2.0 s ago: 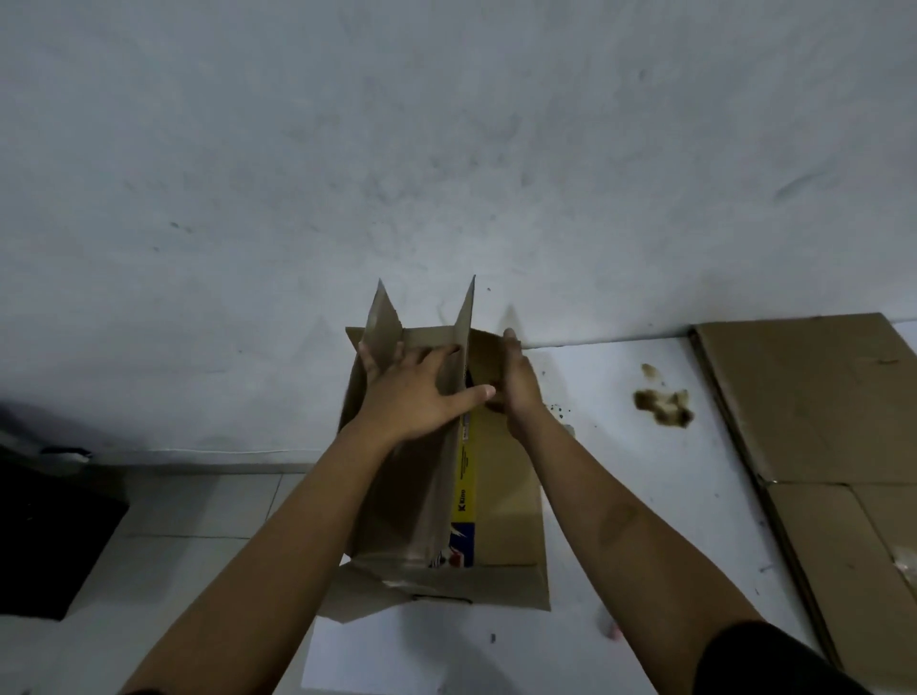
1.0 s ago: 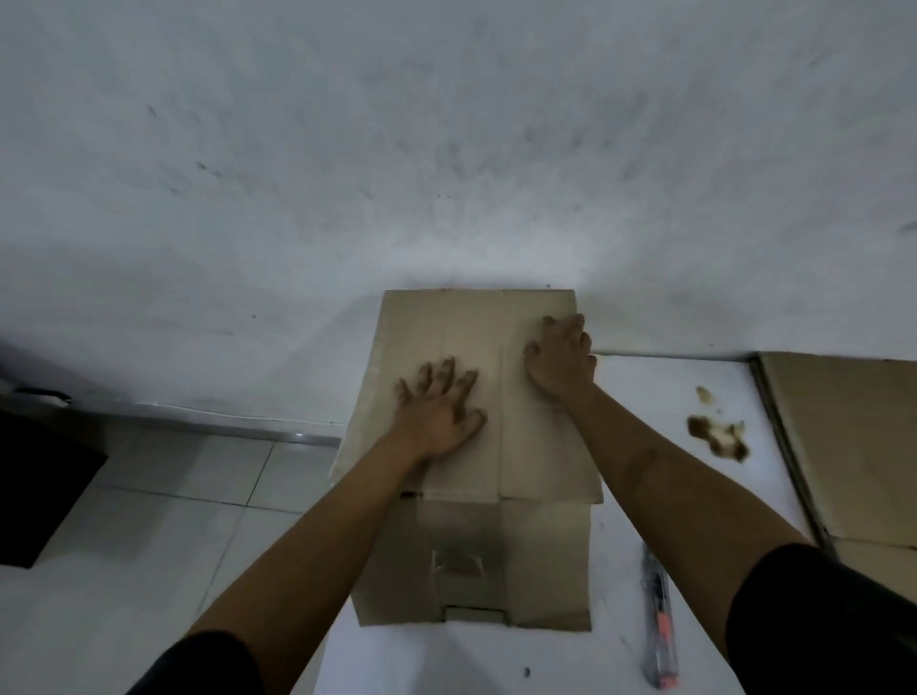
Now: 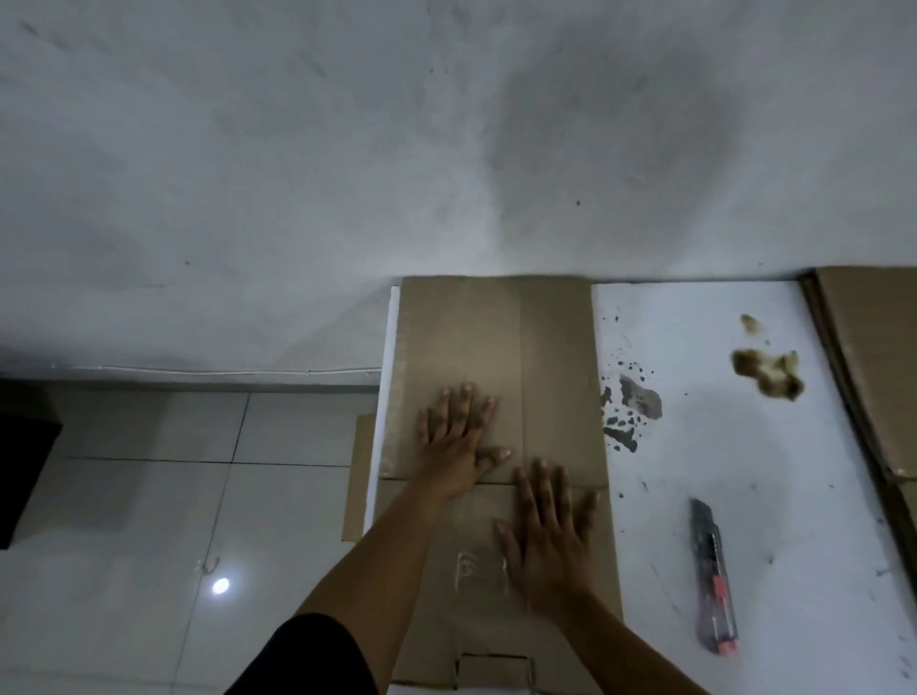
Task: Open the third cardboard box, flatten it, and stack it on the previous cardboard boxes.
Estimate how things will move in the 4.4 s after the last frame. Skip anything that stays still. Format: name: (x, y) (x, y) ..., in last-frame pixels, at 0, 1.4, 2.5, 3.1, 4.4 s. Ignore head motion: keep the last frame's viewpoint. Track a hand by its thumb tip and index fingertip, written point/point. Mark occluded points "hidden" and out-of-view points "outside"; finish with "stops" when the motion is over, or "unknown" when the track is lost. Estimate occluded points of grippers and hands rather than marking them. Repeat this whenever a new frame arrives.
brown cardboard box with yellow print: (494, 483) (485, 515) (769, 593) outside outside
left hand: (506, 450)/(488, 396) (429, 467)/(378, 432) (615, 466)/(571, 430) outside/(862, 446) outside/(911, 420)
right hand: (502, 524)/(525, 473) (569, 472)/(603, 474) (878, 513)/(888, 540) outside outside

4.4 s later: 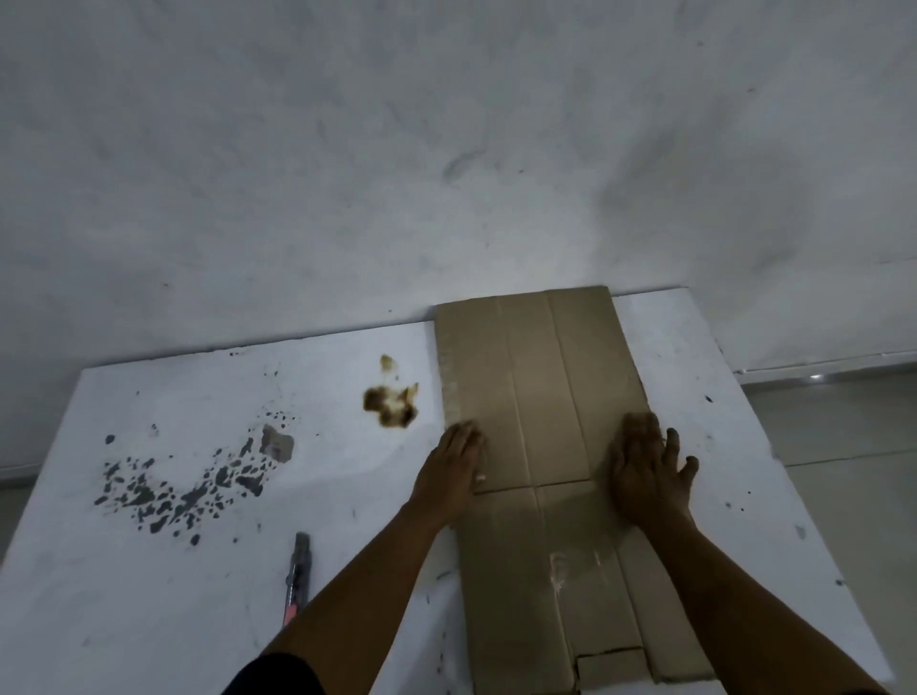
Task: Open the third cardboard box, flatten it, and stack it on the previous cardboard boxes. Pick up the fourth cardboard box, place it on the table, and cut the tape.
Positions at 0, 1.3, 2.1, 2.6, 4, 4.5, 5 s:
brown cardboard box with yellow print: (559, 484) (511, 491) stops
taped brown cardboard box: (99, 554) (99, 554) (99, 554) (179, 547) outside outside outside
left hand: (480, 473)/(480, 430) outside outside (130, 594)/(133, 581) outside outside outside
right hand: (621, 449)/(639, 421) (15, 629)/(28, 605) outside (183, 577)/(199, 582) outside/(53, 572) outside outside

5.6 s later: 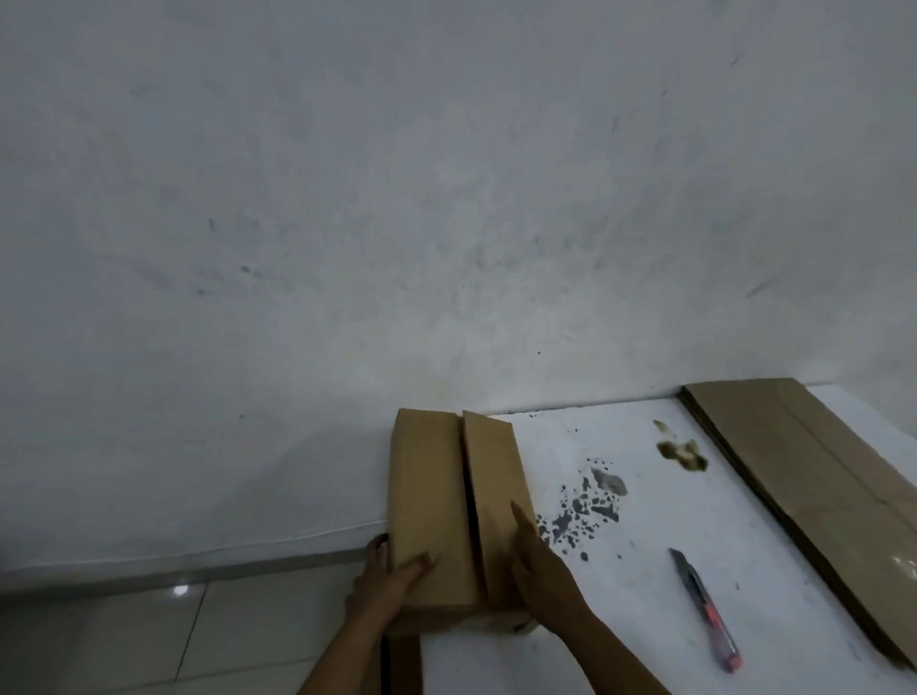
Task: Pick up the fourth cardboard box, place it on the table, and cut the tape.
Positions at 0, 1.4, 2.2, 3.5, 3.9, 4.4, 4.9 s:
taped brown cardboard box: (458, 516) (550, 504) (574, 549) (571, 565) (572, 563) (566, 554) (566, 544)
red and clear utility knife: (706, 609) (706, 609) (702, 589) (532, 480) stops
left hand: (437, 551)/(389, 535) (567, 547)/(523, 515) (594, 602)/(532, 528) (550, 541)/(507, 481) (532, 515)/(497, 483) (523, 505)/(499, 475) (520, 492)/(496, 470)
right hand: (515, 554)/(511, 505) (612, 515)/(609, 525) (702, 612)/(714, 621) (539, 487)/(541, 466) (542, 485)/(542, 473) (544, 492)/(545, 485) (542, 489)/(543, 489)

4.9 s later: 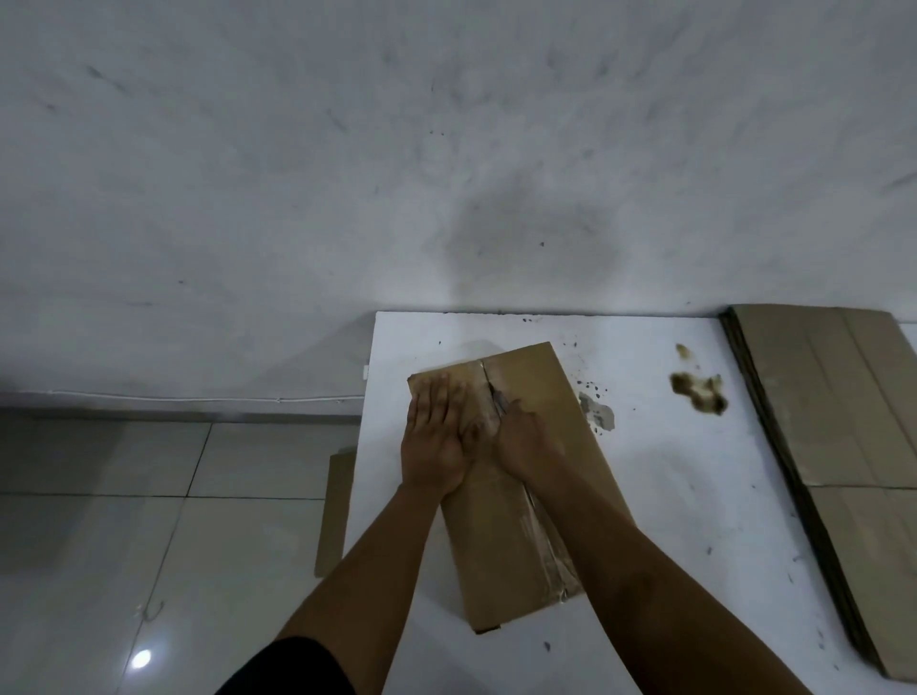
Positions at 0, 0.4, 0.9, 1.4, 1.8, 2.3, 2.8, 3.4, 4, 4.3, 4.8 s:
taped brown cardboard box: (517, 483) (523, 470) (518, 447) (518, 452) (516, 452) (515, 455) (515, 456) (516, 454) (527, 456) (535, 457) (521, 439)
red and clear utility knife: (500, 406) (511, 427) (522, 449) (553, 525) (569, 564) (590, 595) (584, 582) (584, 595) (644, 626) (643, 568) (638, 532)
left hand: (474, 420)/(455, 387) (474, 410)/(455, 376) (478, 402)/(461, 367) (489, 456)/(473, 418) (492, 453)/(475, 417) (492, 454)/(475, 418) (494, 454)/(475, 417) (493, 453)/(474, 417) (541, 496)/(534, 461) (553, 559)/(557, 494) (556, 555)/(552, 488)
right hand: (503, 420)/(507, 417) (516, 440)/(521, 437) (530, 465)/(538, 456) (564, 537)/(551, 506) (586, 585)/(579, 562) (596, 613)/(598, 607) (593, 594)/(591, 583) (585, 618)/(590, 598) (631, 618)/(623, 639) (625, 551)/(614, 551) (620, 514)/(610, 512)

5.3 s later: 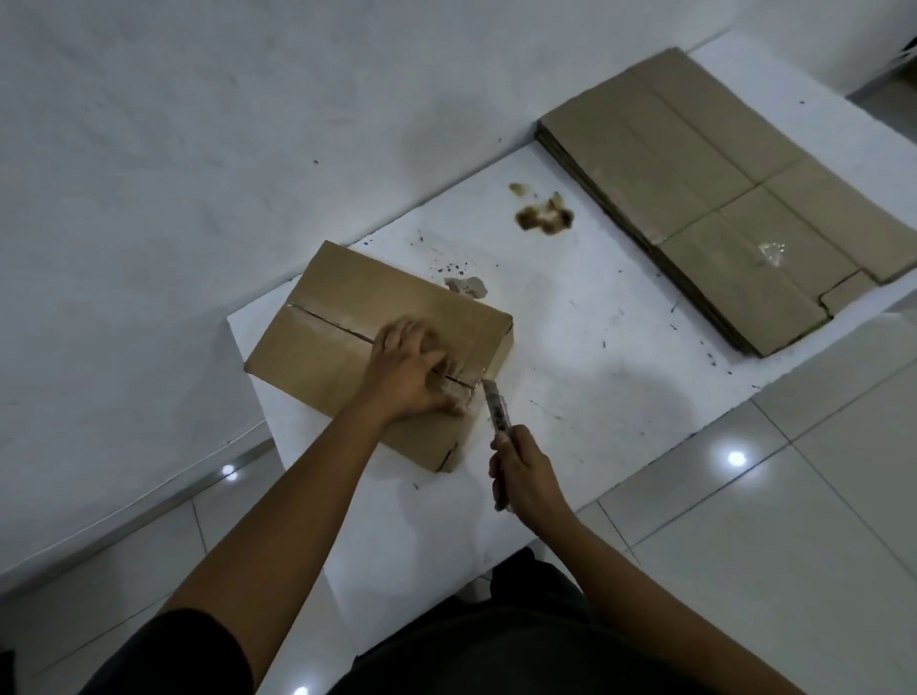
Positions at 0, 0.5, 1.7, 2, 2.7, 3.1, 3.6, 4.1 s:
red and clear utility knife: (499, 421) (490, 426) (516, 407) (505, 396) (501, 402) (487, 415) (508, 431) (521, 377)
left hand: (464, 407)/(441, 369) (468, 402)/(455, 384) (475, 367)/(451, 346) (470, 382)/(480, 317) (456, 375)/(483, 326) (459, 377)/(484, 326) (462, 366)/(481, 329) (476, 340)/(481, 316)
right hand: (501, 433)/(495, 452) (492, 443)/(491, 463) (514, 418)/(508, 439) (505, 406)/(500, 425) (502, 416)/(496, 433) (490, 430)/(489, 443) (511, 444)/(504, 465) (464, 404)/(509, 397)

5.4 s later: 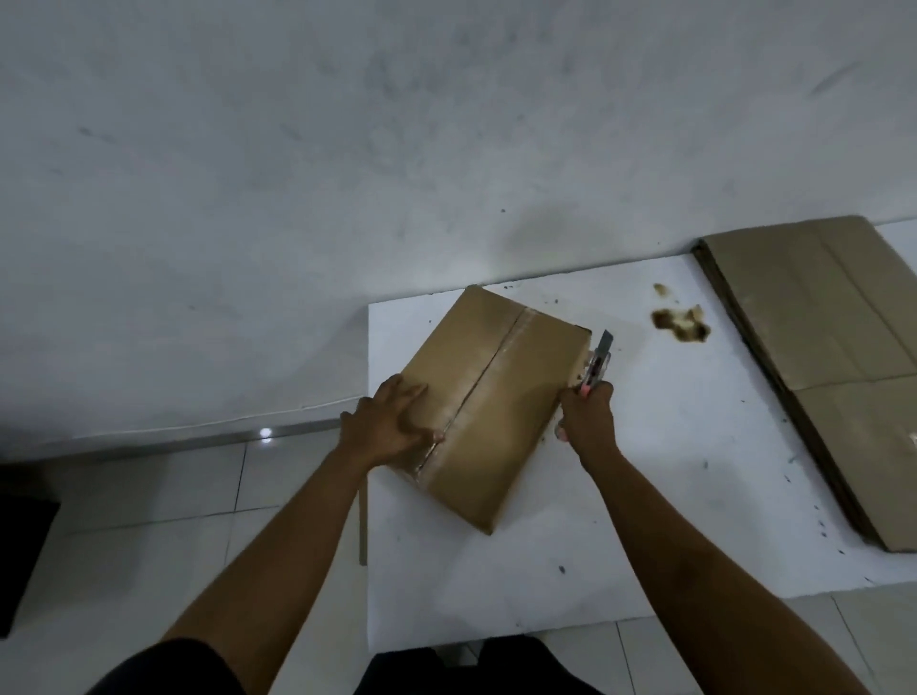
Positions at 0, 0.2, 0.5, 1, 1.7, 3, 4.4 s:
taped brown cardboard box: (480, 401) (476, 401) (473, 404) (459, 410) (461, 410) (457, 412) (465, 406)
red and clear utility knife: (595, 367) (553, 376) (446, 467) (385, 511) (393, 517) (419, 529) (399, 509)
left hand: (444, 439)/(421, 384) (433, 424)/(416, 401) (412, 431)/(418, 433) (387, 501)/(387, 487) (399, 523)/(401, 512) (416, 532)/(432, 543) (380, 510)/(396, 496)
right hand: (566, 391)/(578, 395) (546, 396)/(539, 399) (444, 456)/(437, 460) (433, 513)/(435, 467) (458, 506)/(433, 451) (454, 522)/(440, 454) (429, 463)/(409, 428)

